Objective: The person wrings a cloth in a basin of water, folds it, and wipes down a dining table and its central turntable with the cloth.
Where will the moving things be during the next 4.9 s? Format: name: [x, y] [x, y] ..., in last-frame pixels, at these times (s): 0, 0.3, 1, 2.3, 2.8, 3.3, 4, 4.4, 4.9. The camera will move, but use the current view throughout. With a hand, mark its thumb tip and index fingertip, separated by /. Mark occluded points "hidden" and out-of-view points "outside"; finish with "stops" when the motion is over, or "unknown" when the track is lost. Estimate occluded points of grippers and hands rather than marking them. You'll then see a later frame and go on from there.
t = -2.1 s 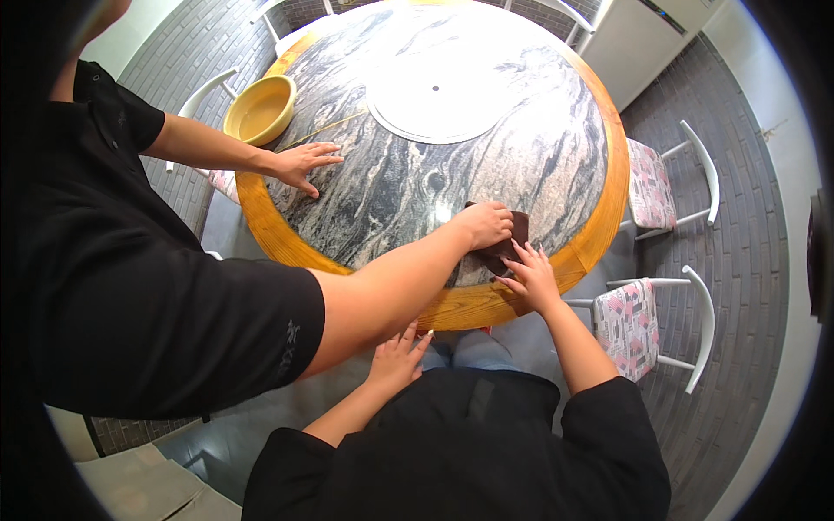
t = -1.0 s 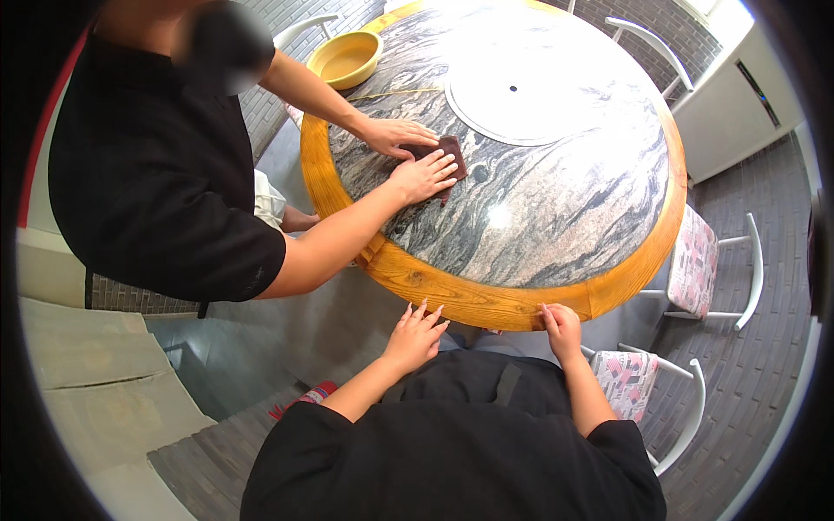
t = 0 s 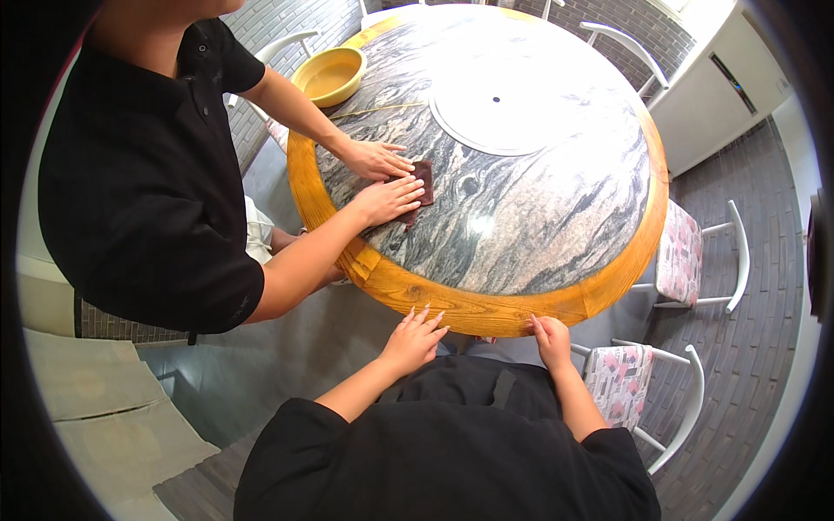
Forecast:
dark brown cloth: [410, 189] [410, 189] [410, 189] [410, 189] [455, 230] [459, 225] [596, 163] [530, 158] [532, 179]
left hand: [433, 348]/[445, 327] [435, 343]/[446, 324] [420, 333]/[416, 328] [442, 328]/[425, 291] [450, 332]/[424, 294] [448, 341]/[424, 297] [460, 354]/[434, 310] unknown
right hand: [532, 321]/[532, 327] [528, 326]/[527, 330] [505, 329]/[506, 330] [530, 319]/[531, 320] [426, 265]/[420, 239] [421, 266]/[408, 244] [583, 170]/[590, 159] [488, 173]/[492, 156] [485, 215]/[479, 196]

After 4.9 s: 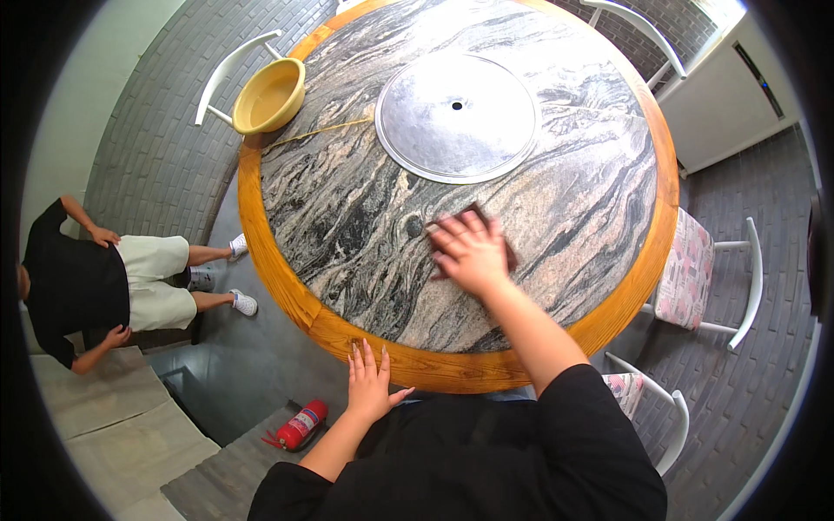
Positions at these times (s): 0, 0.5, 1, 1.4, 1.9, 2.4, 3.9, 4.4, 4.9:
dark brown cloth: [470, 242] [599, 247] [395, 308] [486, 275] [585, 293] [506, 311] [419, 353] [469, 356] [542, 343]
left hand: [410, 391]/[382, 347] [417, 391]/[389, 348] [407, 400]/[379, 355] [406, 400]/[379, 356] [410, 400]/[381, 355] [406, 400]/[382, 354] [393, 395]/[362, 357] [393, 390]/[357, 353] [391, 388]/[358, 353]
right hand: [440, 253]/[437, 227] [579, 232]/[596, 215] [365, 324]/[357, 301] [457, 280]/[461, 253] [562, 280]/[581, 260] [477, 303]/[492, 277] [390, 371]/[383, 348] [438, 371]/[435, 347] [517, 346]/[529, 322]

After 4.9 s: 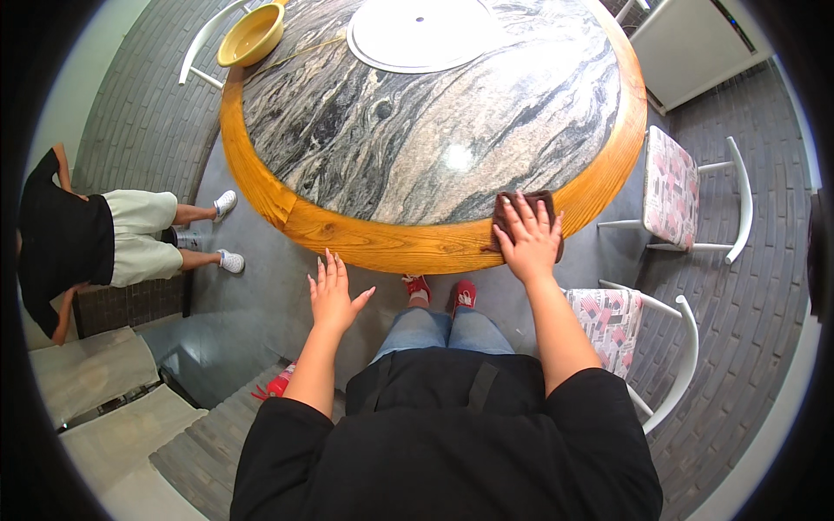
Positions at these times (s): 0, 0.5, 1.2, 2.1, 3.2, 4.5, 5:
dark brown cloth: [525, 224] [537, 221] [442, 240] [337, 258] [364, 205] [362, 152] [393, 165]
right hand: [498, 229]/[507, 200] [514, 223]/[531, 199] [412, 248]/[415, 222] [322, 264]/[311, 253] [390, 172]/[375, 174] [464, 142]/[460, 137] [483, 147]/[484, 147]

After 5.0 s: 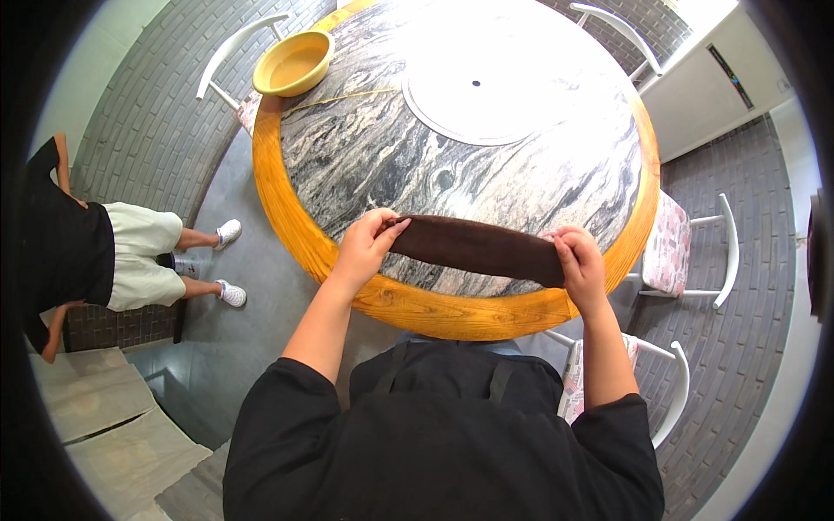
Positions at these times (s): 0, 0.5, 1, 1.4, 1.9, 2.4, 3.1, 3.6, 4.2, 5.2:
dark brown cloth: [476, 249] [463, 209] [451, 286] [455, 270] [452, 297] [452, 288] [456, 194] [457, 159] [453, 172] [408, 251]
left hand: [401, 223]/[402, 221] [383, 180]/[386, 194] [397, 284]/[394, 287] [448, 292]/[448, 259] [447, 335]/[448, 293] [445, 327]/[449, 284] [451, 222]/[452, 185] [452, 184]/[455, 150] [445, 203]/[448, 164] [396, 281]/[402, 242]
right hand: [556, 242]/[556, 240] [539, 229]/[547, 225] [513, 305]/[513, 289] [474, 292]/[469, 264] [460, 336]/[461, 302] [463, 329]/[460, 297] [466, 227]/[463, 196] [466, 188]/[466, 160] [457, 208]/[463, 177] [403, 290]/[415, 259]

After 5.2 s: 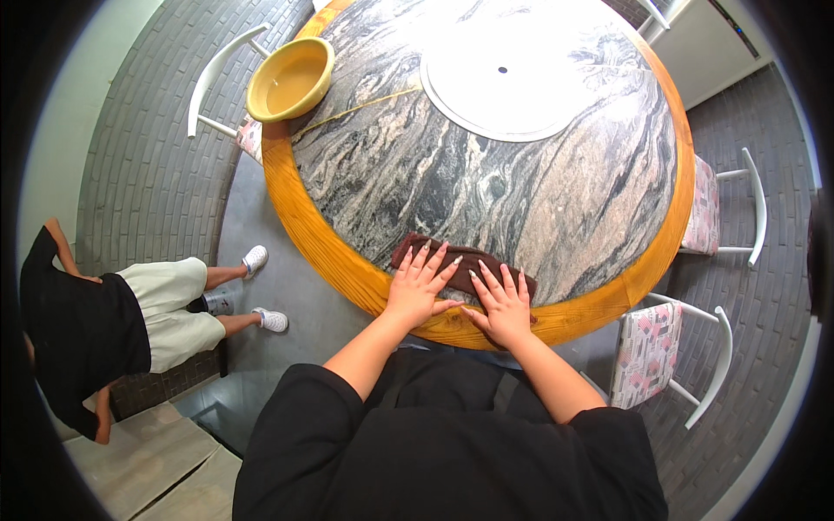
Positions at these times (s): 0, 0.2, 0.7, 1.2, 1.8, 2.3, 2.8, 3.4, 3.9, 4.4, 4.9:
dark brown cloth: [465, 268] [465, 269] [444, 218] [441, 155] [443, 140] [396, 163] [365, 180] [414, 151] [443, 139] [405, 169] [366, 204]
left hand: [458, 302]/[458, 260] [452, 302]/[458, 260] [429, 248]/[440, 204] [427, 175]/[438, 139] [425, 157]/[441, 126] [373, 184]/[392, 153] [344, 201]/[362, 169] [396, 166]/[416, 135] [427, 153]/[444, 123] [389, 186]/[403, 153] [346, 230]/[363, 197]
right hand: [467, 309]/[474, 275] [467, 305]/[474, 273] [443, 252]/[454, 221] [432, 185]/[450, 159] [426, 167]/[451, 142] [372, 201]/[398, 170] [342, 220]/[365, 190] [400, 183]/[422, 156] [430, 169]/[453, 143] [385, 208]/[410, 176] [349, 251]/[371, 219]

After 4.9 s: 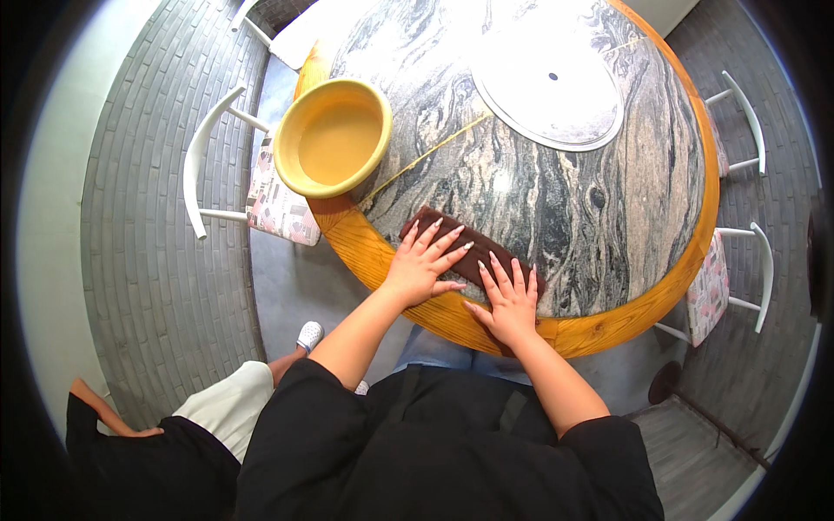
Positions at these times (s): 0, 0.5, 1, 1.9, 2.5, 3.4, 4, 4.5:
dark brown cloth: [470, 251] [485, 214] [485, 194] [402, 261] [418, 232] [521, 321] [559, 309] [569, 223]
left hand: [460, 286]/[467, 246] [470, 239]/[480, 201] [469, 217]/[479, 180] [386, 281]/[391, 246] [401, 250]/[402, 215] [521, 357]/[507, 318] [556, 347]/[555, 302] [575, 261]/[566, 214]
right hand: [469, 305]/[482, 266] [482, 256]/[494, 224] [472, 237]/[491, 202] [394, 310]/[407, 269] [412, 272]/[420, 235] [536, 355]/[529, 324] [570, 335]/[568, 307] [583, 242]/[576, 221]

